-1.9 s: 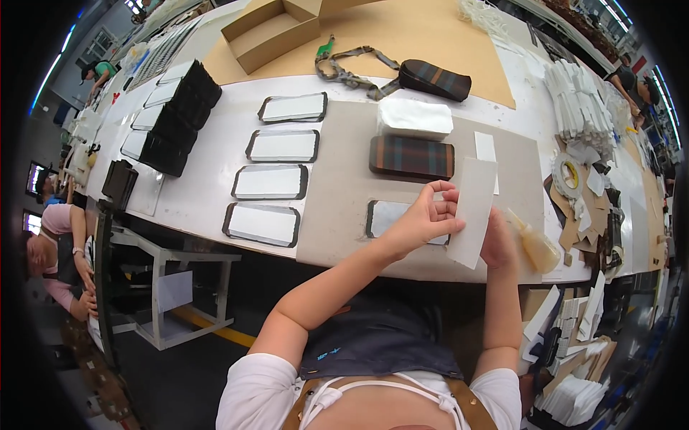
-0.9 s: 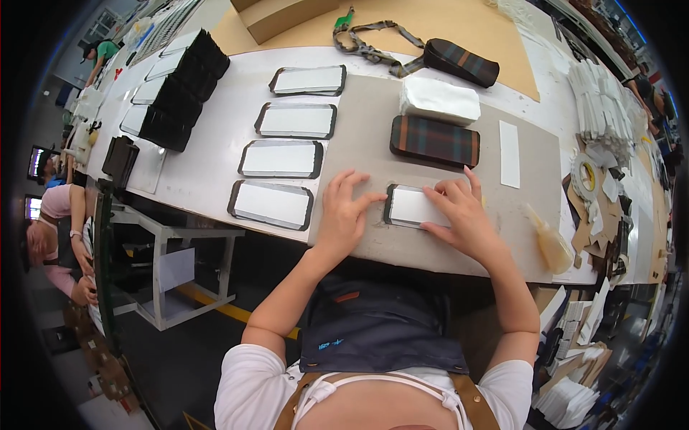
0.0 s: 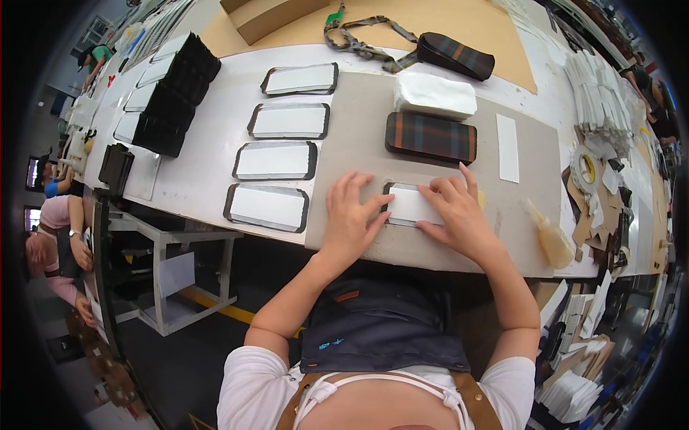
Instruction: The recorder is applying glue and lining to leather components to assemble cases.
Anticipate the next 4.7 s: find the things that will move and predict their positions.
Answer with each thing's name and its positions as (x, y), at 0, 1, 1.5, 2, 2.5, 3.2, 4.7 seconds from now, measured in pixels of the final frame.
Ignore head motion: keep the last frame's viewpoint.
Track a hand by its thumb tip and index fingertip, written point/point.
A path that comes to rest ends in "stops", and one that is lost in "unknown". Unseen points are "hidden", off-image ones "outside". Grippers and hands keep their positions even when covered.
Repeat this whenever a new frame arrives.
white stiffener strip: (418, 204) (424, 207) (426, 207) (426, 208) (267, 207) stops
plaid case panel: (421, 206) (426, 209) (427, 208) (426, 208) (426, 207) (410, 214) (267, 207)
plaid case panel: (432, 137) (432, 137) (432, 137) (432, 137) (432, 137) (432, 137) (420, 206)
left hand: (383, 214)/(390, 197) (380, 214)/(386, 198) (401, 224)/(405, 197) (402, 251)/(398, 205) (367, 210)/(377, 197) (362, 206)/(363, 195) (361, 210)/(367, 188)
right hand: (424, 223)/(424, 188) (459, 212)/(460, 200) (451, 225)/(452, 206) (464, 233)/(464, 219) (470, 197)/(475, 196) (459, 225)/(469, 203) (448, 234)/(446, 227)

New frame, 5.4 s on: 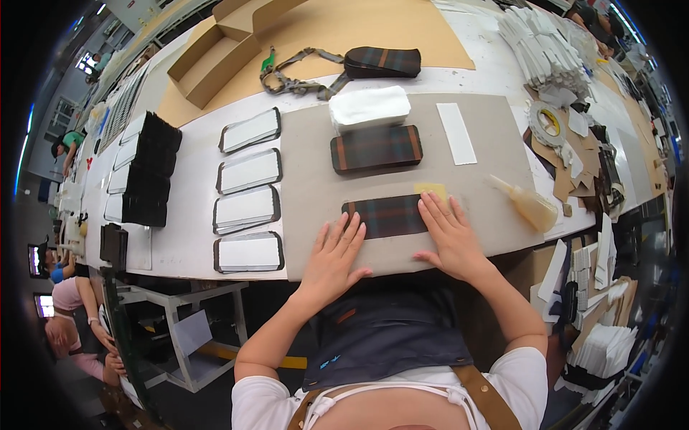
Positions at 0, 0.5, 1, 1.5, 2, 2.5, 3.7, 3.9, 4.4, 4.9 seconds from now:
glue squeeze bottle: (532, 207) (533, 208) (539, 206) (505, 209) (487, 219) (484, 218) (463, 226) (444, 226) (397, 226) (398, 184)
left hand: (368, 271)/(364, 225) (389, 269)/(378, 222) (445, 257)/(442, 218) (364, 178)/(373, 188) (318, 161)/(308, 140) (312, 159)/(312, 147) stops
right hand: (415, 254)/(424, 203) (538, 205)/(563, 191) (541, 218)/(557, 194) (515, 225)/(536, 193) (493, 225)/(517, 203) (494, 222)/(512, 204) (465, 235)/(496, 210) (441, 241)/(476, 211) (396, 242)/(428, 204) (412, 189)/(422, 141)

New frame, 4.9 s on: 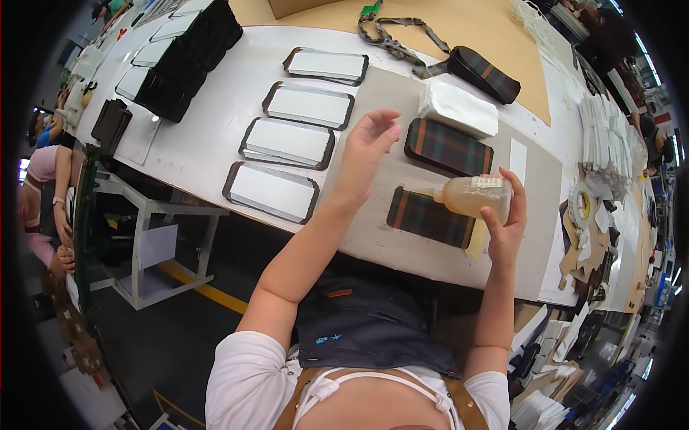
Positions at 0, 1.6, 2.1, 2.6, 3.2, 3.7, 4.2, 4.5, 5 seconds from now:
glue squeeze bottle: (475, 198) (534, 223) (527, 247) (505, 298) (476, 295) (441, 281) (536, 265) (549, 272) (549, 272)
right hand: (479, 208)/(502, 168) (549, 232)/(556, 206) (546, 259)/(548, 225) (504, 314)/(529, 301) (461, 312)/(500, 302) (428, 305)/(475, 283) (551, 284)/(556, 278) (520, 192)/(529, 175) (461, 115)/(466, 109)

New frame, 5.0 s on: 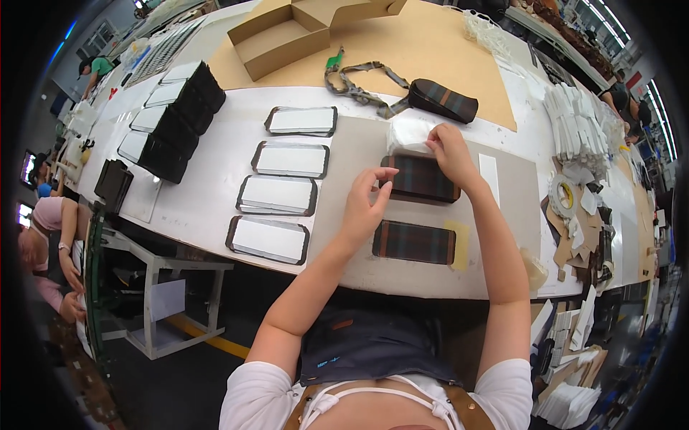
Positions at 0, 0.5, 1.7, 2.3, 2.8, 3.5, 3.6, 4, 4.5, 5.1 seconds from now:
thin white lining sheet: (418, 133) (473, 125) (436, 245) (429, 234) (420, 242) (416, 242) stops
left hand: (387, 184)/(393, 172) (395, 187)/(402, 178) (435, 243)/(446, 231) (396, 232)/(402, 237) (381, 245)/(373, 240) (379, 248)/(370, 242) (379, 248)/(370, 241) (379, 244)/(396, 222) (378, 243)/(397, 231) (400, 278)/(403, 236)
right hand: (428, 144)/(431, 137) (494, 121)/(488, 121) (465, 235)/(425, 221) (458, 240)/(456, 233) (442, 254)/(455, 253) (436, 255)/(451, 255) (436, 255)/(451, 254) (437, 256)/(440, 237) (438, 254)/(439, 238) (418, 261)/(425, 232)

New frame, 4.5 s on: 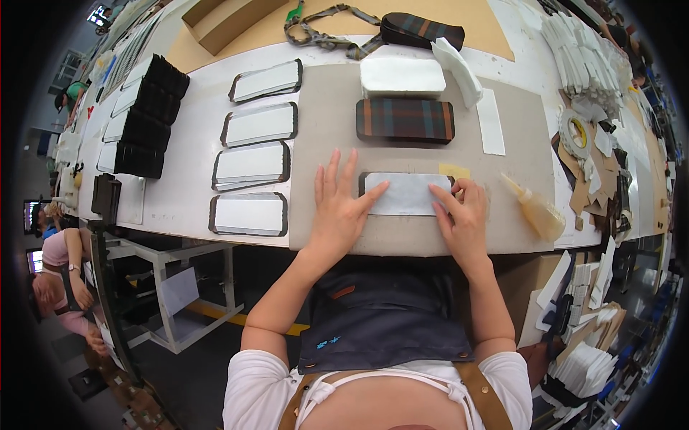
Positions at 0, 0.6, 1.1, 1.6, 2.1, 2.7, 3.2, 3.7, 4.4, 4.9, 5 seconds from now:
thin white lining sheet: (407, 193) (405, 193) (407, 194) (406, 191) (407, 192) (404, 211) stops
white stiffener strip: (491, 123) (491, 123) (491, 123) (490, 118) (496, 108) (414, 185) (399, 188) (406, 189) (405, 192) stops
left hand: (367, 200)/(386, 184) (396, 237)/(393, 189) (388, 240)/(381, 185) (432, 260)/(440, 213) (428, 239)/(429, 191) (381, 176)/(379, 163) (376, 174)/(377, 175) (351, 185)/(346, 168) (360, 201)/(359, 182) stops
right hand: (438, 205)/(435, 187) (415, 215)/(418, 182) (431, 220)/(446, 183) (493, 152)/(491, 150) (523, 136)/(522, 136) (472, 196)/(471, 183) (421, 204)/(427, 165) (431, 205)/(434, 169) (426, 210)/(426, 177) (441, 198)/(444, 173) (447, 195)/(447, 176)

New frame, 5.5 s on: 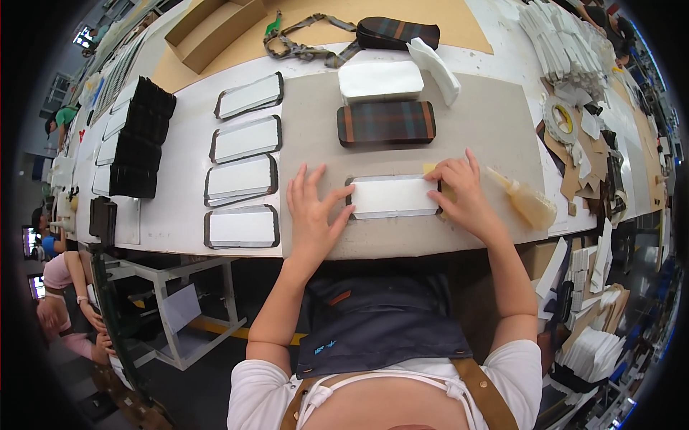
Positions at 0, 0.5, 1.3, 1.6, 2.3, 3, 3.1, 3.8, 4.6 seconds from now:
plaid case panel: (393, 197) (393, 197) (393, 197) (395, 197) (390, 198) (240, 226) (241, 227) (238, 232) (238, 232)
thin white lining sheet: (394, 214) (394, 214) (394, 214) (395, 213) (394, 214) (246, 240) (248, 241) (245, 242) (241, 243)
white stiffener strip: (394, 196) (394, 196) (393, 196) (393, 196) (390, 195) (237, 226) stops
plaid case panel: (386, 121) (386, 121) (386, 121) (386, 121) (386, 121) (387, 122) (386, 122) (384, 121) (389, 178)
left hand: (349, 207)/(350, 190) (374, 220)/(370, 188) (374, 246)/(364, 203) (348, 201)/(345, 185) (260, 184)/(296, 158) (208, 222)/(203, 208) (207, 223)/(202, 211) (251, 206)/(241, 189) (334, 205)/(323, 172)
right hand: (434, 194)/(433, 182) (427, 202)/(425, 185) (436, 225)/(430, 212) (440, 177)/(441, 172) (432, 188)/(434, 169) (418, 141)/(415, 121) (418, 139)/(415, 120) (413, 139)/(417, 130) (424, 197)/(426, 194)

